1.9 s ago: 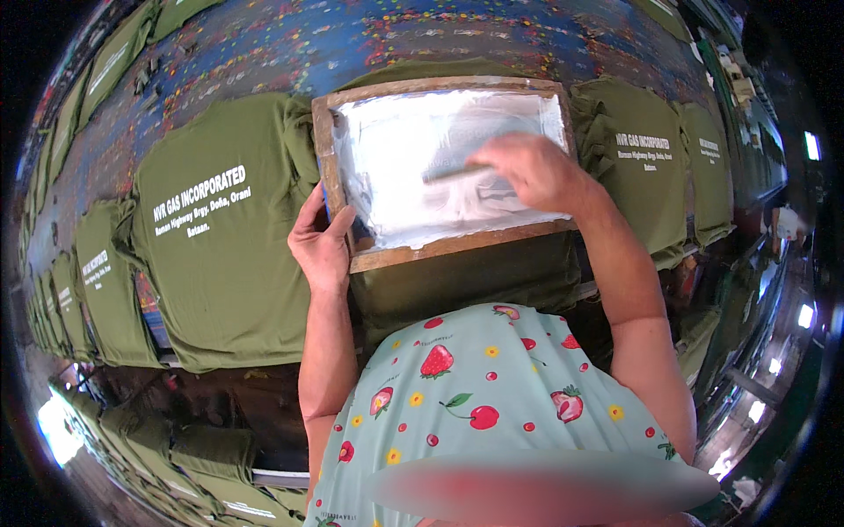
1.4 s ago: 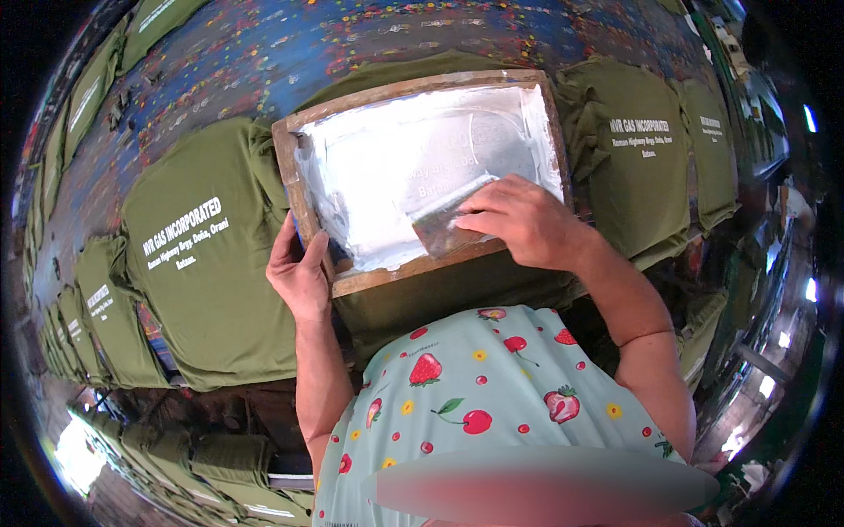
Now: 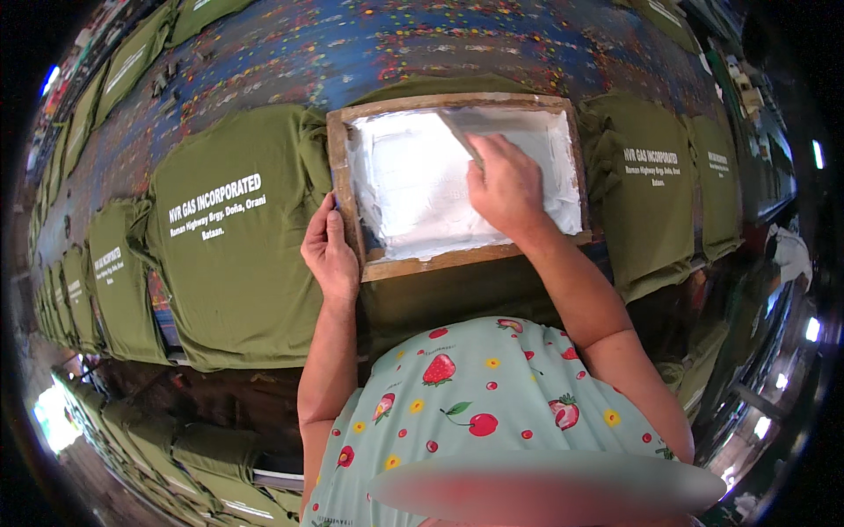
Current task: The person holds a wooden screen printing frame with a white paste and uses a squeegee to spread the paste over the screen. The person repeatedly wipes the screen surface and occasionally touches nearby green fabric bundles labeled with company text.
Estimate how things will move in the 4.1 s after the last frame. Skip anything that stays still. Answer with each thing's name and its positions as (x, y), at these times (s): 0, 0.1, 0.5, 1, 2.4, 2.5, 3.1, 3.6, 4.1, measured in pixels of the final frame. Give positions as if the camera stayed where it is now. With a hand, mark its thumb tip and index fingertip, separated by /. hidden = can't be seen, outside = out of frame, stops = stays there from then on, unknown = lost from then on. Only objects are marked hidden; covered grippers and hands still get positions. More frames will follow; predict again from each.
paint-stained squeegee: (462, 138) (426, 142) (395, 144) (437, 243) (508, 211) (499, 205) (429, 215) (393, 141) (502, 183)
right hand: (477, 164)/(471, 137) (445, 167)/(433, 139) (421, 150)/(391, 143) (461, 240)/(439, 239) (550, 207)/(527, 197) (540, 199)/(516, 190) (459, 217)/(427, 212) (426, 132)/(397, 132) (537, 156)/(514, 168)

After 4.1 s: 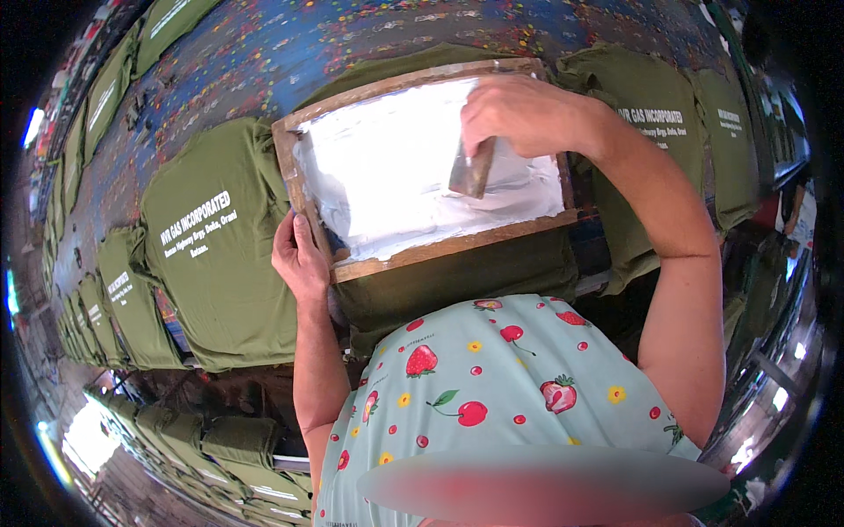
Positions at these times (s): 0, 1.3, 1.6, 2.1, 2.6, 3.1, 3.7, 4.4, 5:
wooden screen printing frame: (427, 166) (425, 160) (423, 164) (559, 241) (622, 276) (674, 209) (698, 236) (714, 209) (692, 210)
paint-stained squeegee: (475, 161) (753, 261) stops
left hand: (298, 217)/(296, 208) (312, 225)/(297, 209) (310, 238)/(286, 221) (442, 268)/(420, 227) (537, 283)/(530, 242) (632, 240)/(618, 206) (664, 245)/(660, 219) (690, 223)/(683, 192) (677, 236)/(677, 216)
right hand: (503, 131)/(476, 148) (571, 177)/(575, 147) (595, 175)/(578, 148) (671, 296)/(663, 266) (688, 342)/(686, 315) (728, 250)/(721, 230) (738, 295)/(732, 273) (753, 257)/(745, 242) (757, 207)/(750, 197)

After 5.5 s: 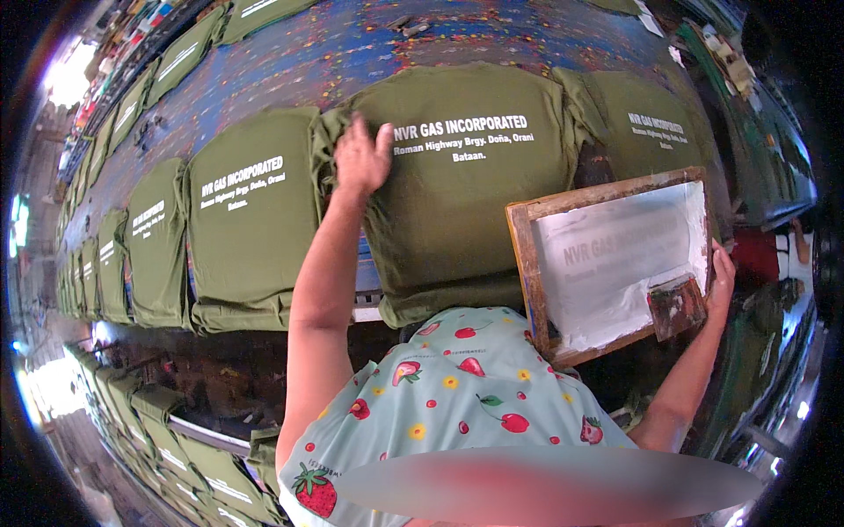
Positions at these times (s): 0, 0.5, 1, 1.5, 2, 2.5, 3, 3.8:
wooden screen printing frame: (617, 263) (613, 278) (613, 275) (617, 284) (630, 283) (614, 204) (456, 152) (450, 153)
left hand: (393, 129)/(357, 113) (434, 167)/(401, 127) (493, 153)/(463, 109) (555, 148)/(536, 106) (560, 287)/(565, 248) (536, 244)/(516, 188) (365, 205)/(344, 176) (367, 203)/(349, 177)
right hand: (716, 250)/(709, 239) (712, 273)/(707, 261) (709, 271)/(703, 261) (705, 283)/(700, 273) (706, 292)/(703, 283) (709, 240)/(704, 227) (589, 165)/(580, 148) (576, 164)/(570, 148)

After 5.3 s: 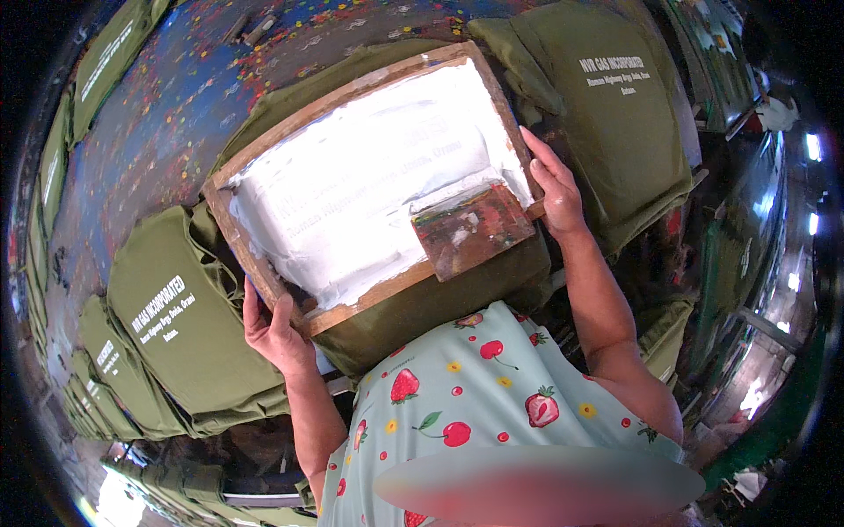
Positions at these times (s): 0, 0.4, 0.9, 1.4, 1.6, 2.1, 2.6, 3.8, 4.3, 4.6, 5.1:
wooden screen printing frame: (374, 184) (378, 180) (377, 183) (375, 180) (374, 185) (370, 190) (371, 190) (385, 183) (393, 175) stops
left hand: (285, 298)/(253, 270) (283, 300)/(251, 270) (283, 299)/(251, 272) (283, 299)/(252, 271) (286, 294)/(253, 273) (290, 283)/(258, 264) (290, 283)/(257, 265) (253, 266)/(237, 253) (241, 229)/(228, 215) (239, 226)/(232, 232) (229, 230)/(226, 244)
right hand: (532, 160)/(518, 132) (530, 161)/(516, 132) (530, 162)/(517, 133) (530, 164)/(519, 135) (533, 161)/(522, 132) (540, 155)/(529, 125) stops

